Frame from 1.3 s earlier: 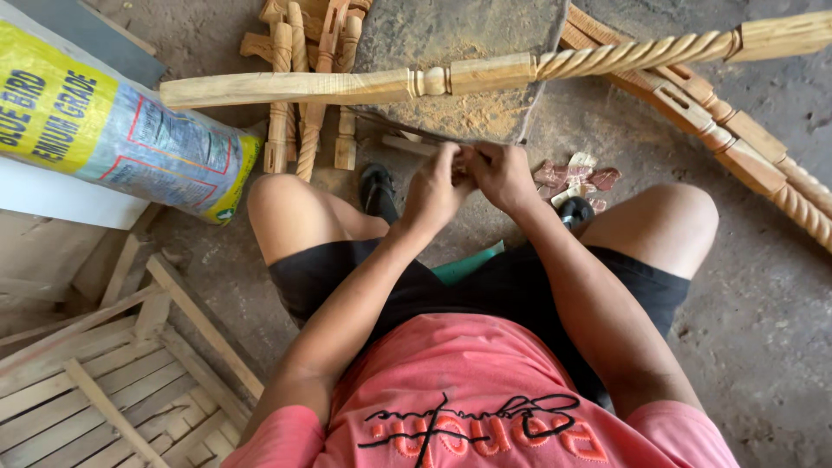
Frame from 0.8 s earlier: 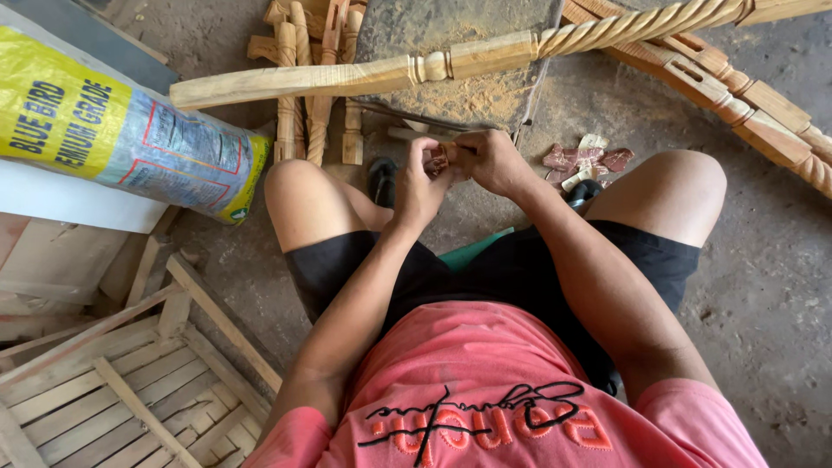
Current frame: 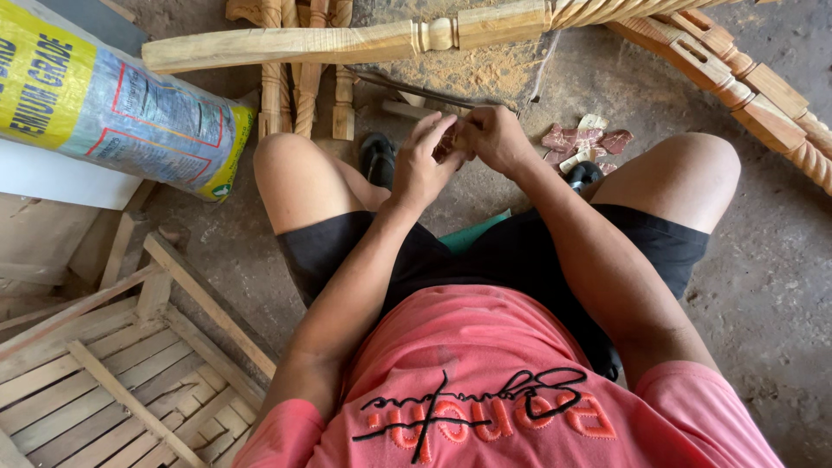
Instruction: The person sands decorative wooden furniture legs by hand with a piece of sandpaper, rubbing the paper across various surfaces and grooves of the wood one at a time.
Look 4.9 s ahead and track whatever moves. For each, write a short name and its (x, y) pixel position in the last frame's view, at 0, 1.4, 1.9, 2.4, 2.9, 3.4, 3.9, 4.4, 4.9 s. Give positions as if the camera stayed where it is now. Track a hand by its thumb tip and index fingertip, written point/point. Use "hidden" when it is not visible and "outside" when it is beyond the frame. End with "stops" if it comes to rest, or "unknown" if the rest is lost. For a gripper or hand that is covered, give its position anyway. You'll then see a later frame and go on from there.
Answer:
long carved wooden furniture leg: (501, 23) (501, 23) (518, 26) (517, 39) (513, 43) (496, 55) (511, 43) (515, 12) (489, 36)
folded piece of sandpaper: (449, 143) (463, 113) (453, 45) (457, 7) (454, 8) (431, 54) (449, 23) (462, 8) (461, 103)
left hand: (456, 148)/(451, 117) (480, 133)/(464, 82) (463, 33)/(462, 16) (458, 17)/outside outside (441, 41)/(441, 20) (455, 16)/(454, 18) (465, 12)/(463, 28) (458, 91)/(454, 96)
right hand: (458, 129)/(464, 136) (466, 85)/(471, 108) (475, 51)/(514, 7) (485, 38)/(510, 16) (471, 56)/(507, 19) (488, 56)/(511, 17) (483, 67)/(503, 23) outside outside

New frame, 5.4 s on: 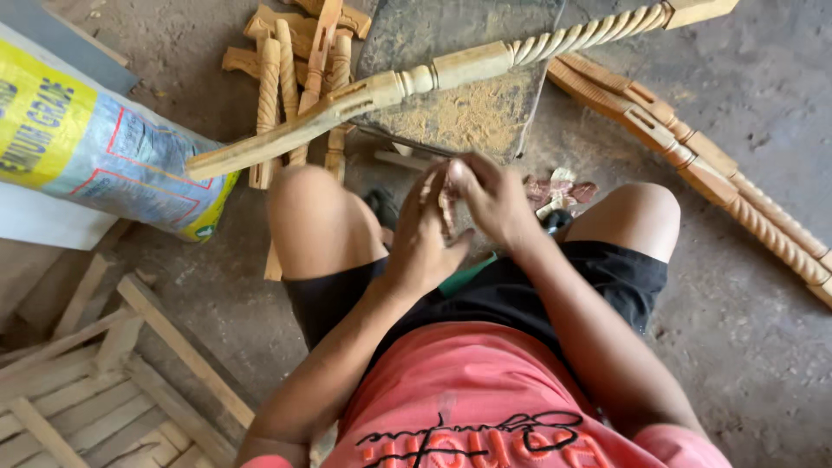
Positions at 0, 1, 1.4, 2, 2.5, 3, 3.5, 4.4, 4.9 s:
long carved wooden furniture leg: (471, 64) (471, 64) (471, 64) (471, 64) (486, 83) (539, 91) (531, 98) (531, 100) (485, 119)
folded piece of sandpaper: (449, 205) (474, 204) (485, 201) (518, 177) (533, 173) (548, 170) (480, 84) (460, 137) (595, 192)
left hand: (472, 224)/(440, 159) (459, 192)/(467, 195) (471, 191)/(475, 200) (443, 145)/(436, 119) (404, 116)/(394, 92) (451, 133)/(427, 99) (450, 132)/(429, 99) (443, 125)/(433, 100) (408, 146)/(386, 115)
right hand: (457, 157)/(466, 145) (470, 240)/(474, 175) (479, 222)/(482, 173) (512, 181)/(511, 174) (534, 171)/(524, 179) (552, 171)/(539, 178) (479, 90)/(486, 105) (458, 135)/(462, 122) (592, 185)/(589, 168)

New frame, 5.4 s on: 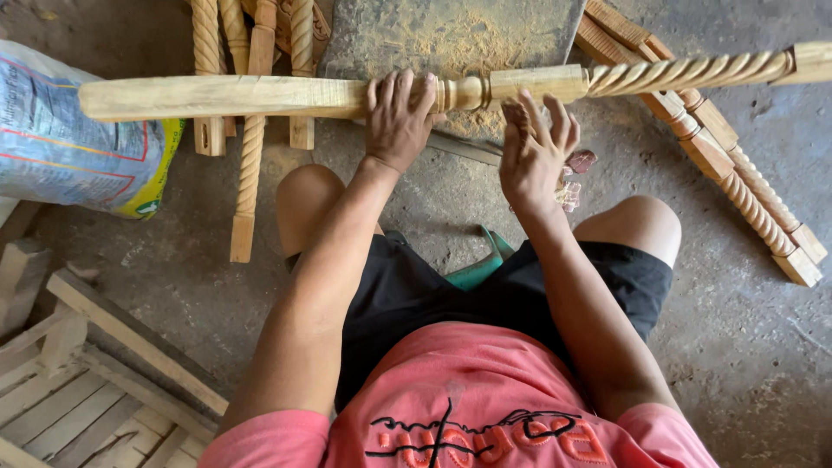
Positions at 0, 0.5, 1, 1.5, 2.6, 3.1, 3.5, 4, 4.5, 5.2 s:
long carved wooden furniture leg: (533, 86) (505, 94) (464, 83) (456, 79) (533, 68) (542, 78) (548, 72) (558, 65) (572, 76) (584, 77)
folded piece of sandpaper: (516, 120) (469, 164) (577, 145) (500, 95) (488, 90) (475, 68) (477, 59) (479, 99) (484, 67) (482, 67)
left hand: (445, 115)/(426, 74) (416, 109)/(400, 75) (479, 109)/(460, 47) (496, 100)/(467, 26) (450, 113)/(420, 63) (458, 93)/(460, 35) (451, 86)/(447, 26) (463, 81)/(454, 18) (443, 90)/(457, 21) (463, 102)/(472, 28)
right hand: (509, 121)/(516, 98) (477, 169)/(472, 139) (572, 156)/(571, 129) (493, 90)/(501, 64) (483, 95)/(489, 62) (470, 75)/(469, 63) (476, 65)/(472, 50) (480, 89)/(474, 67) (486, 83)/(482, 71) (490, 76)/(489, 94)

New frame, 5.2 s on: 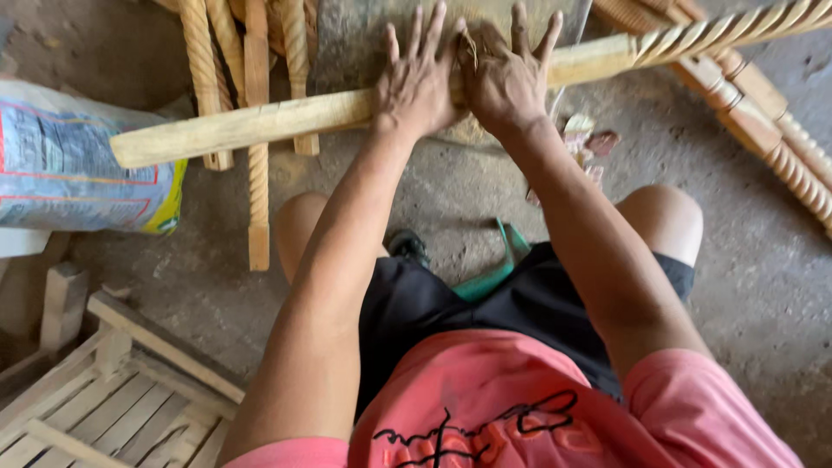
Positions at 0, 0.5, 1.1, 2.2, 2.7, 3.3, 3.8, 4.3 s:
long carved wooden furniture leg: (578, 61) (562, 54) (478, 99) stops
folded piece of sandpaper: (469, 49) (483, 81) (449, 137) (462, 149) (517, 140) (505, 148) (513, 151) (513, 149)
left hand: (453, 89)/(455, 7) (463, 103)/(438, 5) (269, 259)/(250, 250) outside outside outside (473, 350)/(477, 328) (346, 294)/(328, 266)
right hand: (478, 59)/(480, 78) (482, 81)/(481, 54) (445, 145)/(437, 122) (463, 163)/(455, 132) (516, 151)/(500, 123) (503, 164)/(494, 137) (507, 164)/(493, 138) (499, 160)/(505, 143)

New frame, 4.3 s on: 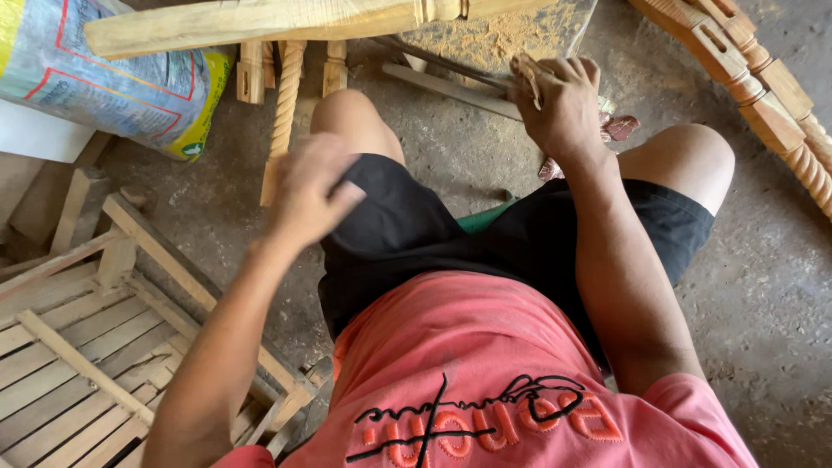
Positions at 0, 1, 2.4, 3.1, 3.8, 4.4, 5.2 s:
long carved wooden furniture leg: (494, 5) (494, 5) outside (489, 16) (491, 26) (503, 6) (512, 1)
folded piece of sandpaper: (526, 77) (543, 78) (519, 83) (414, 14) outside outside (441, 23)
left hand: (351, 189)/(340, 161) outside outside outside outside outside/(375, 26) outside/(380, 32)
right hand: (513, 86)/(520, 73) (538, 85)/(534, 75) (508, 91)/(507, 65) (398, 8)/outside (428, 5)/outside (411, 2)/outside (436, 8)/outside

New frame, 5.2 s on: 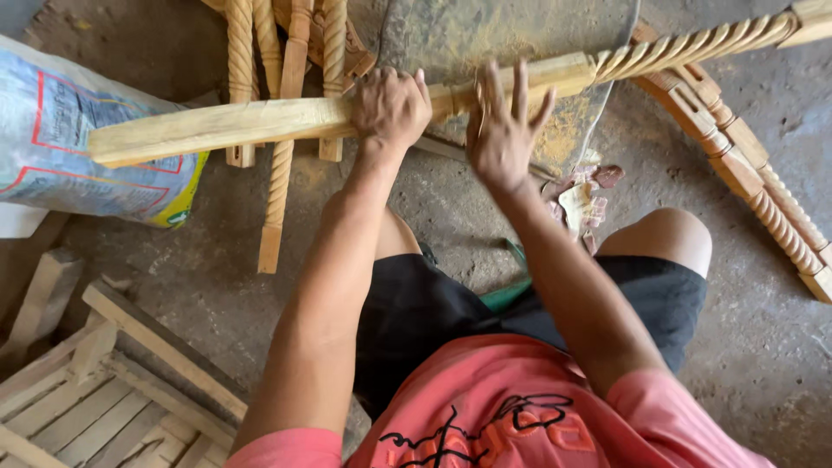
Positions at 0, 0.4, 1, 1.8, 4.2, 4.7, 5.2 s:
long carved wooden furniture leg: (539, 79) (537, 92) (536, 98) (472, 111) hidden hidden (812, 19)
folded piece of sandpaper: (478, 110) (498, 145) (537, 164) (585, 127) hidden hidden hidden
dusty wooden stool: (501, 52) (501, 52) (501, 52) (501, 52) (489, 52) (492, 64) outside
left hand: (419, 75)/(404, 108) (422, 93)/(404, 107) (420, 96)/(400, 105) (502, 131)/(478, 89) outside/(510, 11) outside outside
right hand: (476, 99)/(478, 70) (501, 142)/(495, 108) (531, 175)/(521, 148) (588, 128)/(575, 107) unknown

